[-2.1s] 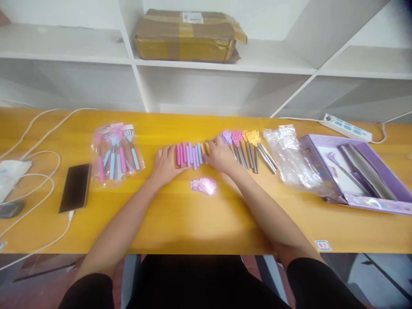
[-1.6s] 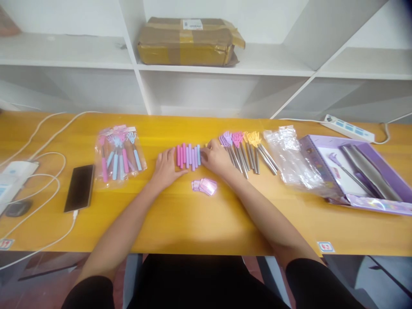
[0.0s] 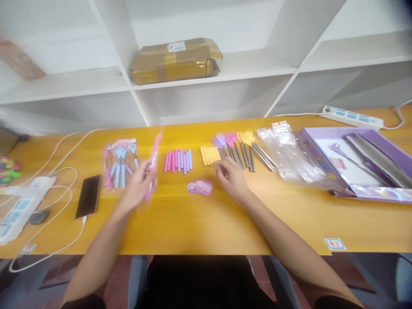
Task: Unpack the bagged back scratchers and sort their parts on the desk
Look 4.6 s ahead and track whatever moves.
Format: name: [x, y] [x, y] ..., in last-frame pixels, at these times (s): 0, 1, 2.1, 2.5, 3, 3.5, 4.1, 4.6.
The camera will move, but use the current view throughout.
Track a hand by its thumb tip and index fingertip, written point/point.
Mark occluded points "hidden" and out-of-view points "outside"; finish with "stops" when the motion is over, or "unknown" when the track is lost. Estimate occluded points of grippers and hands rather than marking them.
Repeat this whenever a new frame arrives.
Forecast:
pink back scratcher with metal shaft: hidden [190, 199] [189, 205] [189, 206] [184, 198] [206, 190] [214, 198] [214, 198]
pink handle grip: hidden [177, 225] [172, 225] [170, 225] [176, 220] [198, 205] [201, 208] [202, 208]
clear plastic bag: hidden [185, 209] [183, 213] [183, 211] [182, 207] [203, 190] [311, 118] [294, 151]
right hand: [217, 167]/[212, 165] [204, 184]/[206, 173] [216, 175]/[212, 178] [211, 179]/[209, 179] [208, 175]/[209, 176] [222, 150]/[221, 156] [295, 123]/[274, 132] [285, 126]/[299, 126]

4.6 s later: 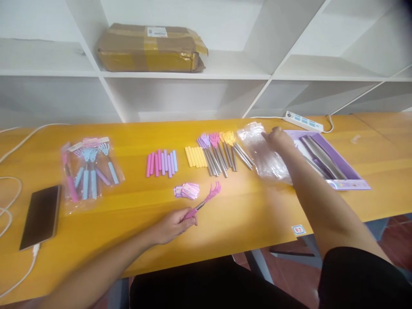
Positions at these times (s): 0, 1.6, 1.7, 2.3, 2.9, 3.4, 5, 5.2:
pink back scratcher with metal shaft: [202, 203] [203, 203] [204, 202] [203, 200] [202, 202] [202, 201] [228, 142] [221, 147]
pink handle grip: [190, 215] [191, 213] [191, 213] [190, 212] [191, 213] [191, 212] hidden [147, 154]
clear plastic bag: [268, 153] [264, 157] [264, 158] [262, 157] [260, 157] [268, 162] hidden hidden
right hand: [260, 129]/[271, 129] [246, 143]/[264, 132] [243, 142]/[262, 129] unknown

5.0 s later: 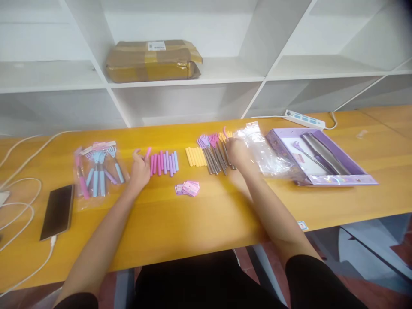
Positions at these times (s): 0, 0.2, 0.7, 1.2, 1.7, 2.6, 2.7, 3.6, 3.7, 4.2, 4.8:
pink back scratcher with metal shaft: [227, 142] [220, 147] [219, 148] [215, 150] [216, 149] hidden hidden hidden hidden hidden hidden
pink handle grip: hidden [151, 155] [150, 159] [152, 161] [147, 163] [152, 166] stops
pink back scratcher with metal shaft: [79, 170] [79, 170] [79, 170] [79, 170] [79, 170] [78, 164] [79, 163] [182, 206] [180, 204] [182, 210] [180, 211]
pink handle grip: [84, 187] [84, 187] [84, 187] [84, 187] [84, 187] [84, 194] [86, 195] [167, 239] [168, 244] [164, 243] [157, 241]
clear plastic bag: [80, 177] [80, 177] [80, 177] [80, 177] [80, 177] [80, 171] [81, 170] [177, 217] [177, 218] [176, 223] [173, 221]
small pink label card: hidden hidden hidden hidden hidden hidden hidden [193, 176] [189, 177] [192, 182] [194, 185]
right hand: [228, 139]/[227, 145] [222, 145]/[221, 148] [220, 146]/[220, 148] [216, 154]/[215, 149] [217, 159]/[213, 157] [220, 160]/[214, 160] [219, 160]/[214, 160] [191, 179]/[192, 173] [192, 180]/[193, 173] [198, 180]/[198, 182] [200, 180]/[197, 179]

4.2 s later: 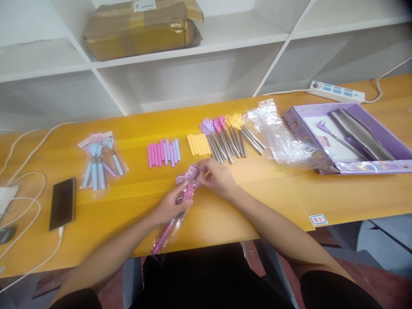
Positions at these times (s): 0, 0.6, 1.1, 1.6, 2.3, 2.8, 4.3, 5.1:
pink back scratcher with metal shaft: [181, 204] [179, 205] [178, 205] [175, 210] [198, 200] [194, 189] [312, 200] [225, 134]
pink handle grip: [164, 237] [156, 235] [156, 235] [160, 243] [186, 211] [182, 208] [144, 216] [144, 151]
clear plastic bag: [175, 217] [171, 216] [172, 215] [173, 218] [281, 127] hidden [274, 135] hidden
small pink label card: [192, 173] [195, 177] [212, 155] [204, 166] [193, 180] stops
left hand: [192, 200]/[190, 181] [192, 203]/[194, 184] [191, 205]/[194, 190] [190, 203]/[191, 200] [196, 216]/[194, 221] [188, 200]/[191, 212] [145, 217]/[139, 227] [148, 156]/[147, 150]
right hand: [198, 172]/[198, 174] [200, 172]/[197, 171] [211, 152]/[212, 156] [190, 172]/[192, 178] [267, 120]/[254, 131] unknown

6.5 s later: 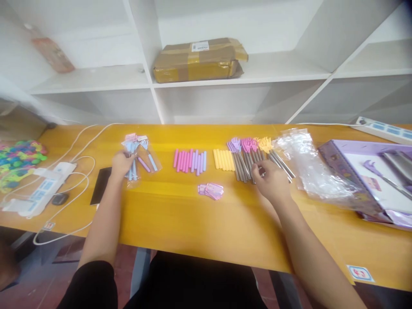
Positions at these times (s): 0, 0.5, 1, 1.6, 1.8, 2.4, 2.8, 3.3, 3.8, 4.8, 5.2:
blue back scratcher with metal shaft: [129, 153] [149, 155] [198, 206] [197, 214] [196, 215] [196, 216] [196, 221] [230, 197] [220, 209] [252, 169] [253, 150]
blue handle grip: [129, 172] [150, 192] [182, 225] [180, 236] [178, 235] [177, 233] [176, 237] [216, 208] [210, 213] [237, 190] [255, 169]
clear plastic bag: [129, 160] [147, 161] [192, 215] [190, 222] [189, 223] [190, 219] [189, 224] [235, 189] outside [253, 207] [253, 207]
small pink label card: hidden hidden [213, 181] [214, 187] [217, 189] [219, 190] [219, 186] [215, 189] stops
left hand: [134, 156]/[129, 156] [160, 168]/[162, 157] [213, 201]/[213, 194] [213, 209]/[215, 197] [213, 208]/[214, 197] [213, 211]/[216, 198] [214, 220]/[217, 215] [215, 225]/[216, 222] [214, 218]/[212, 227] [216, 216]/[218, 224] [214, 213]/[217, 222]
right hand: [254, 166]/[254, 170] [248, 167]/[246, 165] [216, 183]/[217, 181] [224, 186]/[223, 188] [230, 183]/[226, 183] [225, 185]/[224, 188] [224, 178]/[224, 182] [253, 170]/[248, 180] outside [245, 169]/[242, 176] [252, 148]/[251, 154]

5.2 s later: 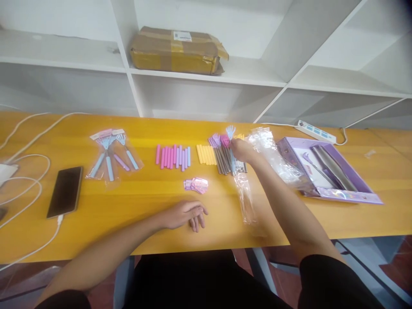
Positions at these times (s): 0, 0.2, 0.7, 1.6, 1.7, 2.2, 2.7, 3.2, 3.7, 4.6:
blue back scratcher with metal shaft: [232, 146] [226, 146] [226, 146] [225, 147] [234, 141] [225, 215] [217, 245] [312, 213] [250, 150] [225, 152]
blue handle grip: [233, 163] [231, 161] [231, 160] [232, 165] [236, 163] [201, 208] [197, 226] [188, 146] [190, 150] [192, 155]
clear plastic bag: [245, 196] [245, 196] [246, 191] [259, 158] stops
left hand: [204, 207]/[205, 216] [204, 208]/[205, 216] [205, 208]/[204, 217] [205, 207]/[204, 216] [204, 206]/[204, 216] [198, 206]/[196, 212] [200, 210]/[190, 220] [187, 151]/[187, 142] [193, 150]/[194, 149] [134, 150]/[122, 142]
right hand: [231, 144]/[230, 149] [230, 143]/[227, 147] [242, 186]/[250, 180] [224, 146]/[228, 150] [234, 143]/[235, 148] [208, 210]/[211, 219] [208, 235]/[215, 254] [311, 199]/[278, 206] [252, 157]/[247, 160] [230, 149]/[229, 153]

